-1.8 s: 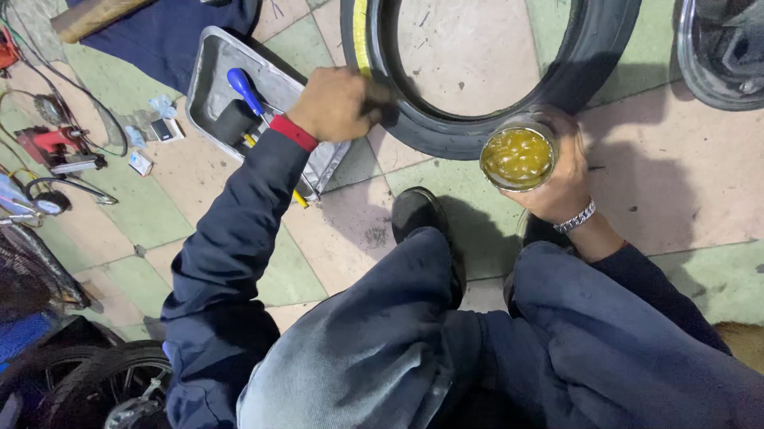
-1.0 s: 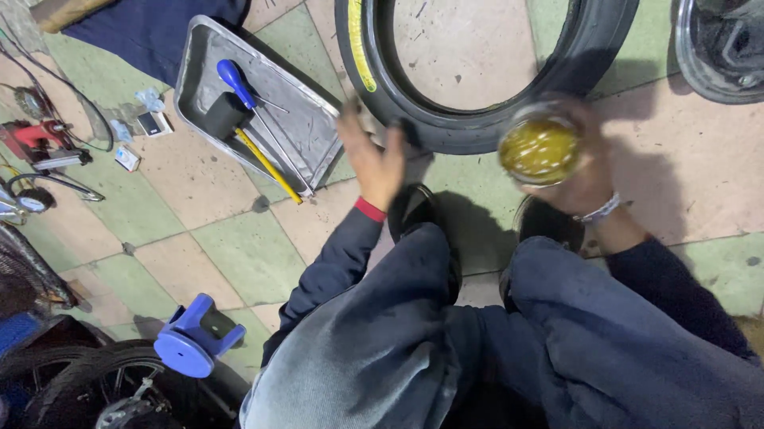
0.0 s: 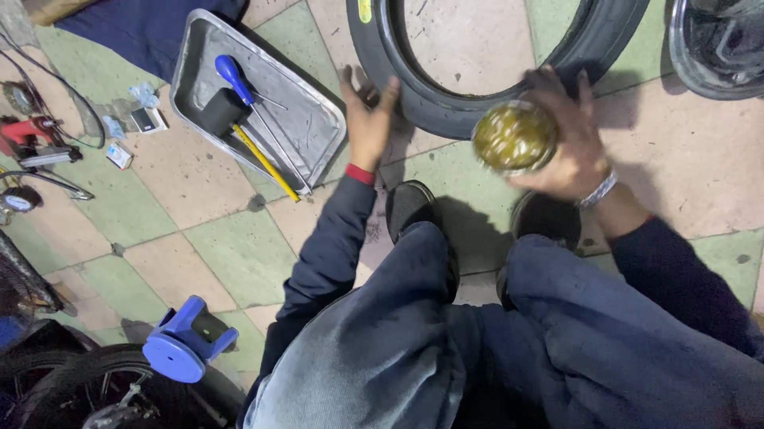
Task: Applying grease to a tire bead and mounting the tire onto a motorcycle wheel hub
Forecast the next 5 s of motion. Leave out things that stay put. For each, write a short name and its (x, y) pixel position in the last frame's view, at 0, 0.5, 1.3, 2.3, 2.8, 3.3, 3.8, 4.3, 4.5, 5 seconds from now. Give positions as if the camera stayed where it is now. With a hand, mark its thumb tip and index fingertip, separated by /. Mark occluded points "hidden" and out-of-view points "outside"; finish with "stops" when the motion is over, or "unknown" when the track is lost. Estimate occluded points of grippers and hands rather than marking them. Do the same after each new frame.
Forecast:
black motorcycle tire with yellow label: (494, 36) (482, 48) (485, 67) stops
open jar of yellow grease: (516, 138) (443, 175) (484, 141) (519, 137) stops
left hand: (393, 80)/(348, 66) (354, 60)/(312, 26) (468, 186)/(472, 154) (438, 186)/(448, 155) (373, 155)/(392, 126) (382, 160)/(392, 132) (385, 159)/(399, 117) (348, 109)/(370, 66) (363, 145)/(374, 100) (377, 140)/(380, 133)
right hand: (504, 179)/(528, 95) (446, 215)/(445, 139) (466, 162)/(506, 103) (505, 161)/(543, 110) (506, 162)/(541, 109) (503, 168)/(542, 105) (499, 166)/(541, 105) (501, 165)/(541, 105) (499, 164)/(540, 104) (496, 161)/(541, 104)

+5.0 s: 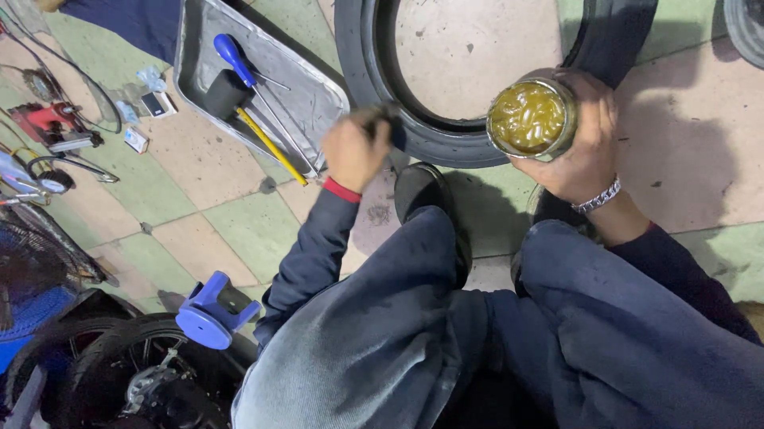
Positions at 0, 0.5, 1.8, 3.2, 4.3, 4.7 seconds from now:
left hand: (381, 122)/(384, 114) (418, 159)/(409, 117) (433, 180)/(432, 131) (329, 78)/(362, 25) (459, 191)/(434, 134) (404, 151)/(421, 135)

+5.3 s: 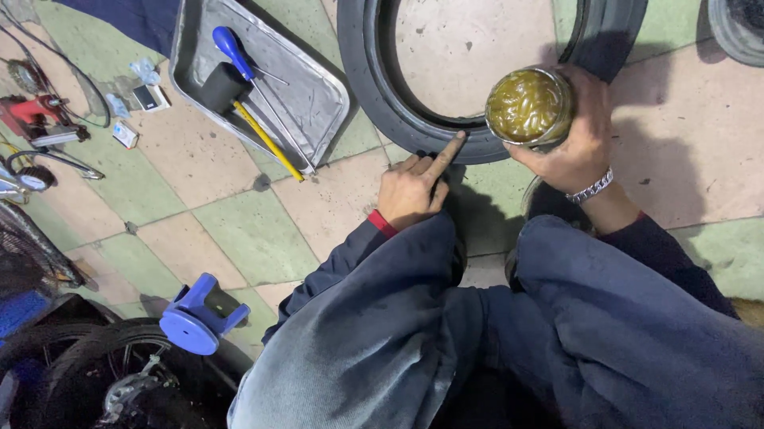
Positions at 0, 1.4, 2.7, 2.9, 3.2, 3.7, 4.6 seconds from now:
black motorcycle tire with yellow label: (491, 50) (505, 44) (511, 61) stops
open jar of yellow grease: (529, 107) (461, 154) (555, 116) (550, 117) (549, 118) stops
left hand: (437, 179)/(458, 136) (367, 48)/(335, 27) (400, 131)/(417, 169) (436, 159)/(443, 138) (412, 149)/(408, 111) (422, 173)/(433, 133) (377, 119)/(403, 84)
right hand: (508, 138)/(559, 73) (454, 191)/(472, 120) (526, 150)/(593, 76) (524, 149)/(583, 82) stops

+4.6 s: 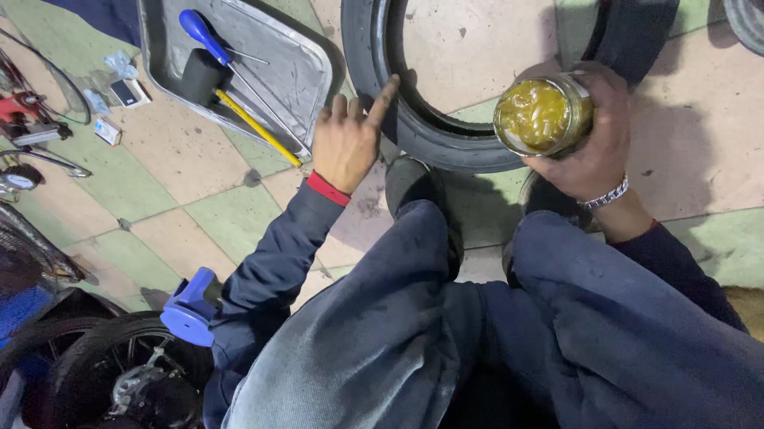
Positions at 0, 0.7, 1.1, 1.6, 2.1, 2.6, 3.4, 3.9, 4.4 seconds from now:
left hand: (365, 113)/(391, 75) (354, 106)/(378, 70) (415, 180)/(427, 135) (410, 162)/(422, 110) (389, 143)/(391, 106) (403, 160)/(428, 117) (445, 182)/(454, 137) (469, 194)/(477, 146) (459, 182)/(462, 177)

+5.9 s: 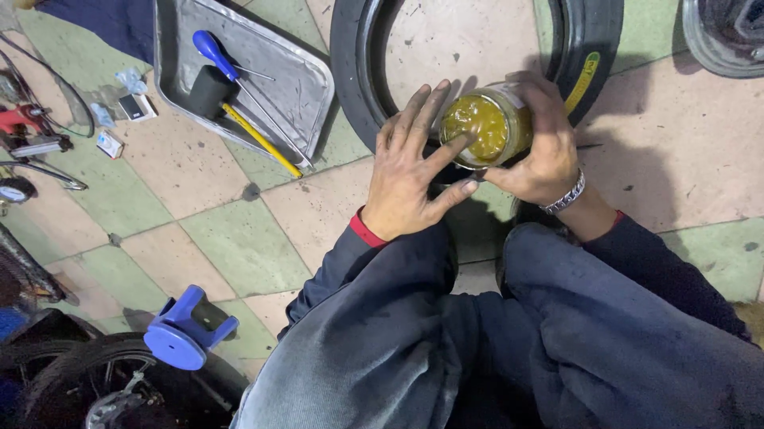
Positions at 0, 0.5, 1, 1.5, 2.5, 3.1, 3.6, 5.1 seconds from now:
open jar of yellow grease: (486, 126) (542, 121) (537, 139) (488, 193) stops
left hand: (477, 188)/(474, 137) (379, 164)/(389, 132) (423, 189)/(432, 147) (342, 124)/(365, 85) (340, 101)/(370, 63) (362, 139)/(381, 111) (344, 56)/(369, 13) (346, 124)/(369, 93)
right hand: (477, 156)/(514, 89) (510, 147)/(579, 82) (506, 171)/(565, 98) (472, 225)/(496, 161) (477, 226)/(500, 154) stops

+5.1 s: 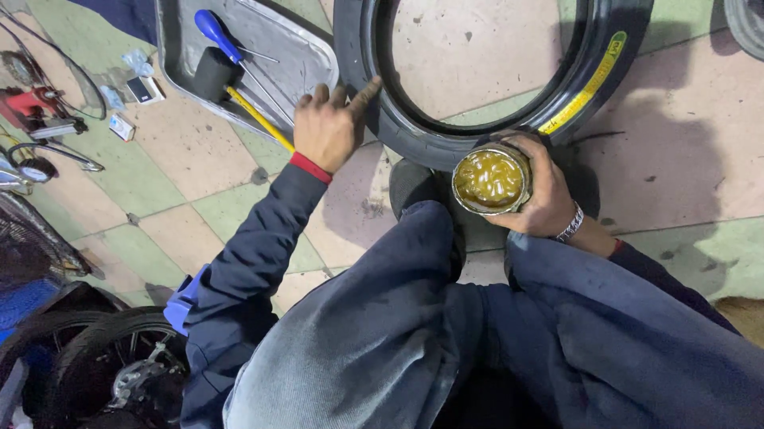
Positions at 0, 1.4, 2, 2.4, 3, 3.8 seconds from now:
open jar of yellow grease: (492, 179) (491, 181) (493, 179) (491, 179) (495, 188) (505, 192)
left hand: (352, 106)/(375, 73) (398, 161)/(417, 125) (333, 53)/outside (382, 134)/(379, 89) (409, 175)/(414, 139) (454, 188)/(456, 132)
right hand: (484, 215)/(510, 140) (479, 209)/(508, 139) (479, 213)/(510, 140) (480, 206)/(507, 138) (478, 214)/(509, 144) (492, 232)/(518, 158)

